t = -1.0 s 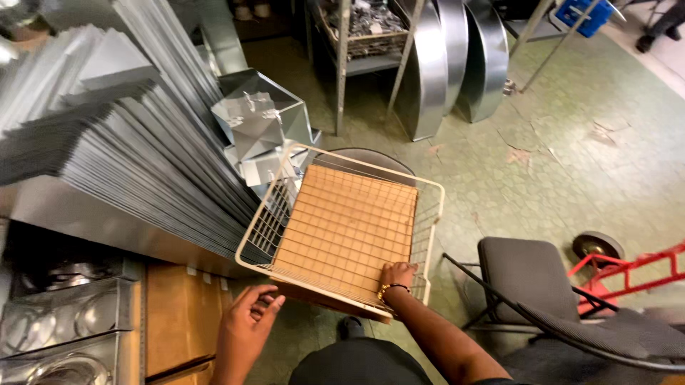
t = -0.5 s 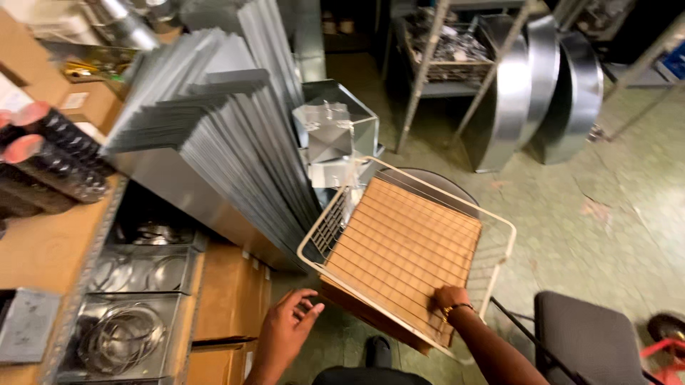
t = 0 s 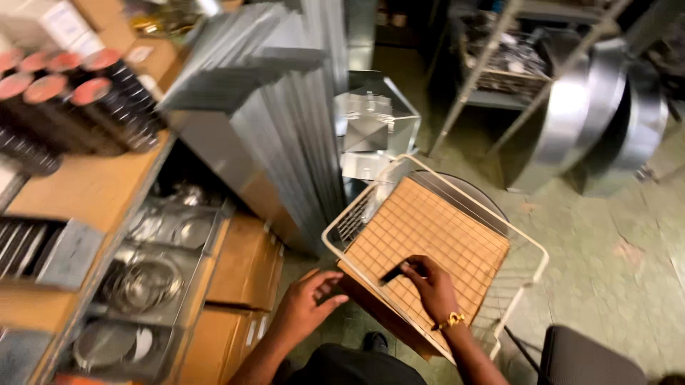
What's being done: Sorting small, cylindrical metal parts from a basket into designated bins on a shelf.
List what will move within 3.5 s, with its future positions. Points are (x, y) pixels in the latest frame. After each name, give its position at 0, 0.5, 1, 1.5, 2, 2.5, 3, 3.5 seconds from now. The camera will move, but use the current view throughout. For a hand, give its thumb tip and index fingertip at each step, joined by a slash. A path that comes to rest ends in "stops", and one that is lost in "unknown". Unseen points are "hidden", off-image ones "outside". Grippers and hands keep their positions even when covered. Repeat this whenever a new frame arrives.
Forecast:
short dark metal pipe piece: (394, 273) (274, 296) outside hidden hidden hidden hidden hidden
left hand: (345, 298)/(342, 276) (275, 311)/(268, 295) outside outside outside outside (141, 380)/outside outside
right hand: (402, 267)/(401, 265) (291, 294)/(290, 275) (197, 334)/(190, 292) (172, 337)/(174, 296) (164, 339)/(168, 298) (192, 312)/(188, 279) (149, 361)/(94, 312) outside/(134, 361)

